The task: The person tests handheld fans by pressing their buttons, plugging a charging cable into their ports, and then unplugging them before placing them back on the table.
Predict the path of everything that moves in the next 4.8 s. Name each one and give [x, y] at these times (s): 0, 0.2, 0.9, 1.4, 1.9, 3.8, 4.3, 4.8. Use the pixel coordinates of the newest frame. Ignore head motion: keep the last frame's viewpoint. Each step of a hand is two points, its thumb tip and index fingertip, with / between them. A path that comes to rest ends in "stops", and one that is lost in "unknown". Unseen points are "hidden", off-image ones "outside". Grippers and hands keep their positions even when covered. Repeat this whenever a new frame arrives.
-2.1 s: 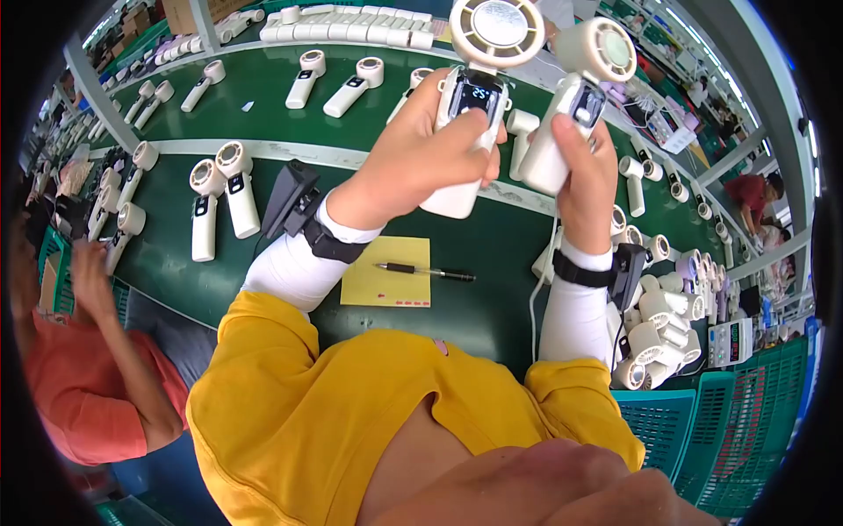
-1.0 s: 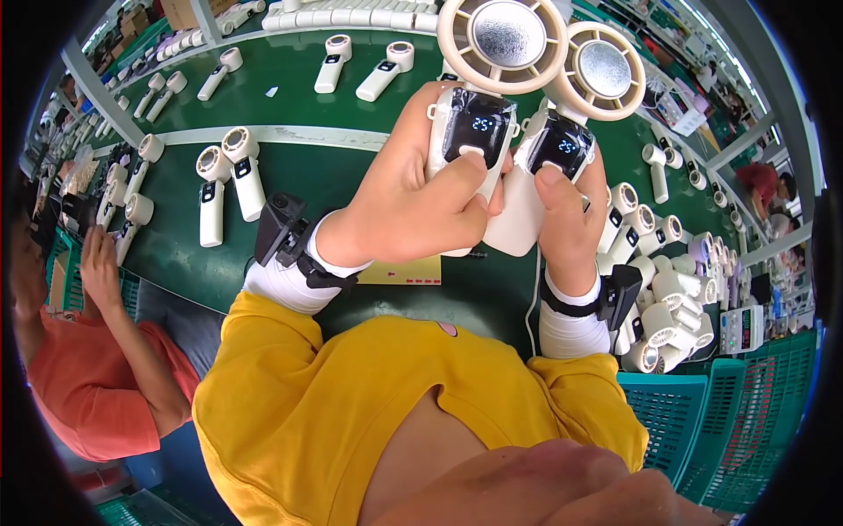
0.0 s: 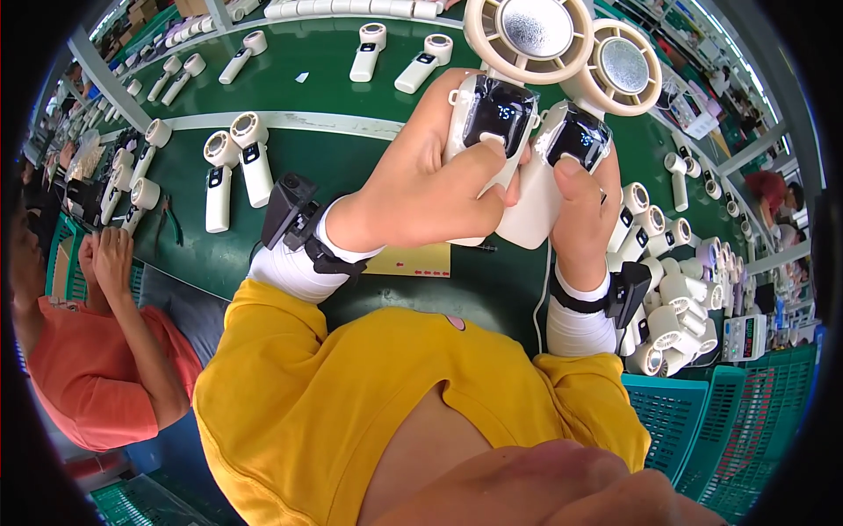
white handheld fan: [503, 105] [504, 109] [440, 115] [414, 162] [410, 208] stops
white handheld fan: [578, 137] [580, 139] [516, 115] [450, 168] [454, 177] stops
white handheld fan: [367, 51] [367, 51] [367, 51] [367, 51] [407, 56] [423, 87] [429, 81] [444, 87]
white charging cable: [541, 300] [541, 300] [541, 300] [541, 300] [544, 222] [566, 290] [568, 285] [573, 284]
left hand: [494, 197]/[513, 116] [495, 196]/[513, 117] [455, 113]/[460, 104] [427, 165]/[415, 158] [406, 80]/[388, 82] [426, 137]/[448, 72] [442, 136]/[444, 84] [434, 140]/[448, 80]
right hand: [566, 158]/[562, 119] [565, 158]/[565, 121] [517, 115]/[509, 117] [452, 175]/[469, 192] [548, 118]/[537, 134] [627, 164]/[594, 171] [624, 166]/[590, 171] [613, 164]/[581, 169]

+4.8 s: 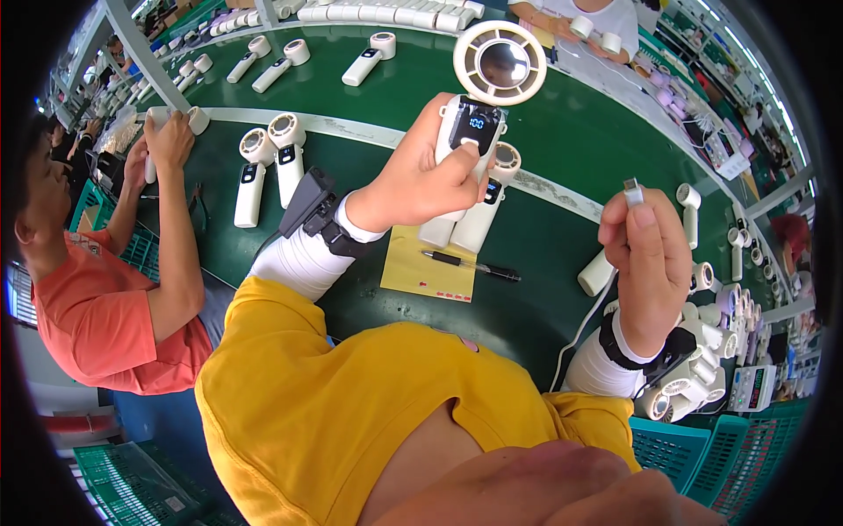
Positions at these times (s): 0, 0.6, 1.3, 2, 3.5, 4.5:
white handheld fan: [476, 124] [529, 195] [525, 200] [531, 207] [530, 201] [527, 191]
white charging cable: [584, 323] [539, 296] [541, 299] [544, 303] [543, 303] [550, 301]
left hand: [466, 161]/[485, 102] [508, 223]/[532, 178] [504, 230]/[531, 162] [509, 233]/[537, 164] [516, 233]/[534, 182] [511, 222]/[529, 164]
right hand: [639, 204]/[608, 207] [558, 177]/[536, 173] [561, 180]/[537, 171] [565, 182]/[541, 172] [563, 176]/[544, 180] [560, 169]/[542, 171]

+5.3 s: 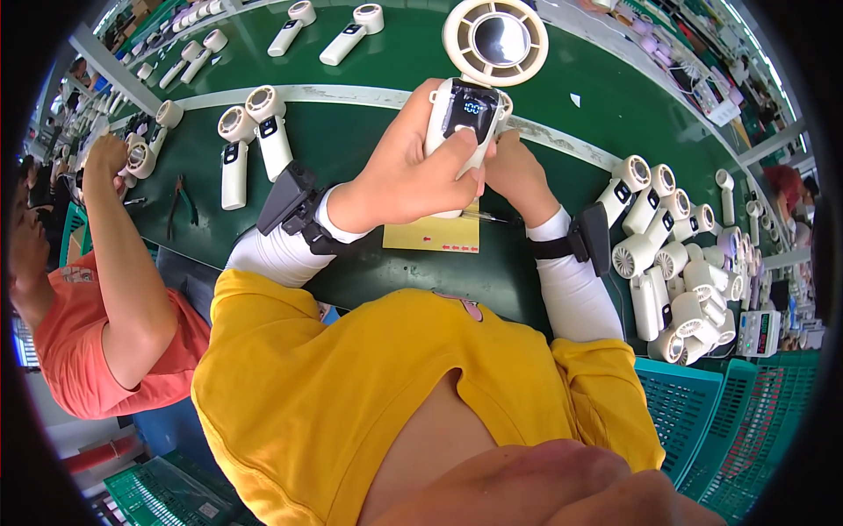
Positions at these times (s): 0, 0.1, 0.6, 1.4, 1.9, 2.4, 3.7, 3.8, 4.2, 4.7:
white handheld fan: [502, 112] [500, 113] [502, 144] [502, 145] [502, 145] [502, 145] [467, 116] stops
white handheld fan: [472, 108] [466, 108] [401, 104] [412, 116] [413, 119] [412, 120] [567, 72] [597, 110] [594, 160] [574, 155]
white charging cable: [551, 259] [551, 260] [547, 264] [547, 264] [547, 264] [547, 264] [572, 240] [596, 235] [585, 261] [604, 277]
left hand: [459, 152]/[477, 87] [457, 152]/[472, 88] [396, 146]/[405, 94] [404, 156]/[416, 102] [423, 157]/[420, 119] [408, 154]/[417, 113] [565, 163]/[552, 154] [570, 176]/[558, 147] [551, 203]/[551, 152] [542, 204]/[580, 187]
right hand: [461, 154]/[491, 142] [465, 153]/[491, 145] [488, 151]/[498, 147] [489, 149]/[498, 145] [489, 149]/[499, 147] [489, 149]/[499, 146] [595, 78]/[577, 74] [692, 101]/[645, 66] [668, 112]/[655, 71] [690, 141]/[673, 79]

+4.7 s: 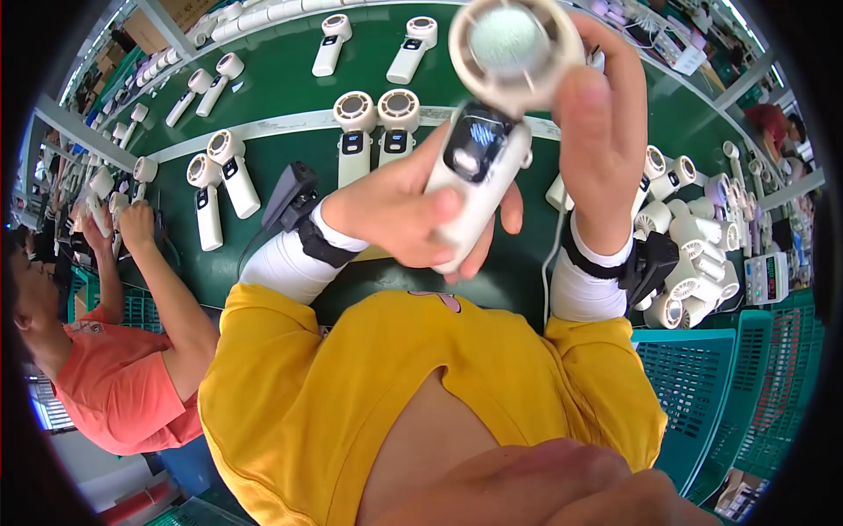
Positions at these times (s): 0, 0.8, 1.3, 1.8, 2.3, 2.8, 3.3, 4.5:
white handheld fan: [353, 138] [353, 138] [353, 138] [353, 138] [353, 138] [353, 138] [353, 138] [333, 98]
white handheld fan: [482, 137] [93, 318] [149, 242] [466, 122] [473, 101] [431, 69] [148, 85] [351, 36]
white charging cable: [549, 256] [543, 253] [536, 258] [547, 266] [545, 259] [550, 255] [561, 285] [568, 253]
left hand: [454, 196]/[512, 167] [141, 426]/[73, 286] [169, 331]/[166, 181] [432, 112]/[479, 104] [456, 126]/[462, 36] [419, 122]/[421, 23] [165, 147]/[167, 101] [363, 144]/[348, 140]
right hand: [607, 88]/[585, 27] [536, 106]/[518, 81] [502, 143]/[492, 140] [505, 177]/[503, 202] [503, 133]/[497, 168] [528, 115]/[512, 126] [667, 103]/[631, 92] [646, 79]/[595, 70]

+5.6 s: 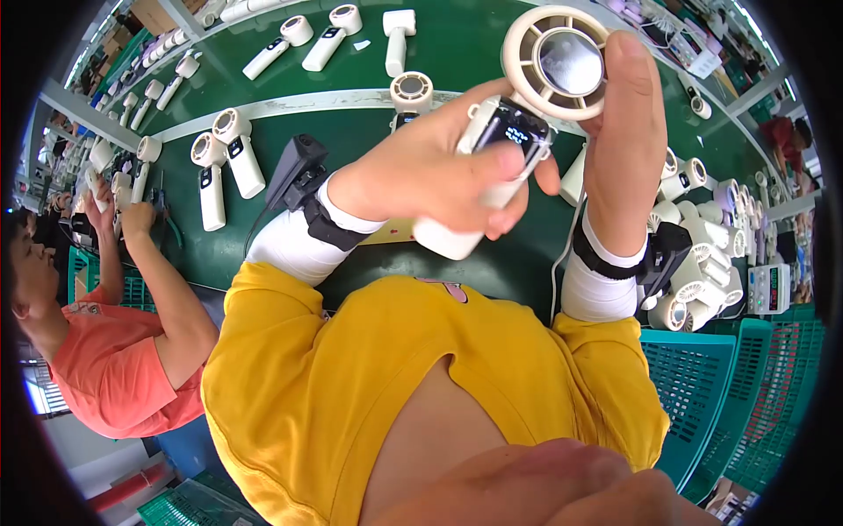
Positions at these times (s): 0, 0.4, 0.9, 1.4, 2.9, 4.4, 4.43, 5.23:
white handheld fan: [511, 137] [107, 376] [455, 106] [467, 93] [134, 95] [403, 28] stops
white handheld fan: [410, 105] [410, 105] [410, 105] [410, 105] [410, 105] [442, 86] [456, 90] [498, 114]
white charging cable: [564, 250] [573, 258] [556, 243] [556, 248] [564, 285] [542, 178] [543, 177] [556, 238]
left hand: [528, 169]/[543, 118] [202, 468]/[114, 403] [426, 77]/[462, 64] [449, 95]/[485, 33] [180, 168]/[181, 62] [445, 143]/[431, 125] [456, 151]/[443, 132] [485, 160]/[503, 123]
right hand: [626, 64]/[611, 37] [644, 61]/[600, 45] [545, 115]/[534, 129] [522, 137]/[526, 148] [642, 83]/[616, 83] [559, 38]/[530, 41] [559, 38]/[530, 40] [603, 70]/[581, 52]

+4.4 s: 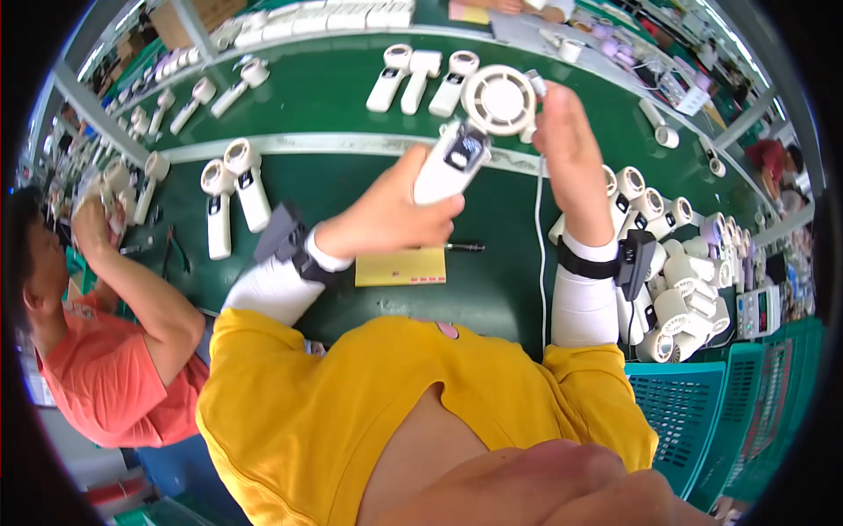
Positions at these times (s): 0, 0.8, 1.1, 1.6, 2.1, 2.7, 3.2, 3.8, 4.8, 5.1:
white handheld fan: [465, 145] [497, 172] [279, 179] [158, 383] [446, 146] [465, 130] [346, 96] [392, 44] [446, 76] hidden
white charging cable: [539, 224] [549, 278] [533, 276] [509, 299] [522, 282] [519, 279] [548, 283] [569, 318] [586, 168] [586, 147]
white handheld fan: [389, 78] [389, 78] [389, 78] [389, 78] [389, 78] [389, 78] [389, 78] [389, 78] [503, 71] [451, 84]
white handheld fan: [453, 83] [453, 83] [453, 83] [453, 83] [453, 83] [453, 83] [453, 83] [453, 83] [561, 106] [581, 92]
left hand: [460, 199]/[449, 180] [487, 209]/[503, 173] [268, 229]/[331, 118] [218, 450]/[108, 327] [425, 144]/[461, 109] [454, 166]/[461, 82] [292, 97]/[369, 56] [413, 69]/[407, 57] [509, 94]/[503, 90] [467, 110]/[459, 92]
right hand: [557, 95]/[531, 96] [594, 129]/[575, 110] [510, 138]/[495, 136] [444, 183]/[443, 185] [504, 175]/[496, 186] [493, 152]/[488, 169] [545, 148]/[535, 153] [657, 123]/[637, 131] [551, 118]/[559, 122] [575, 85]/[571, 90]

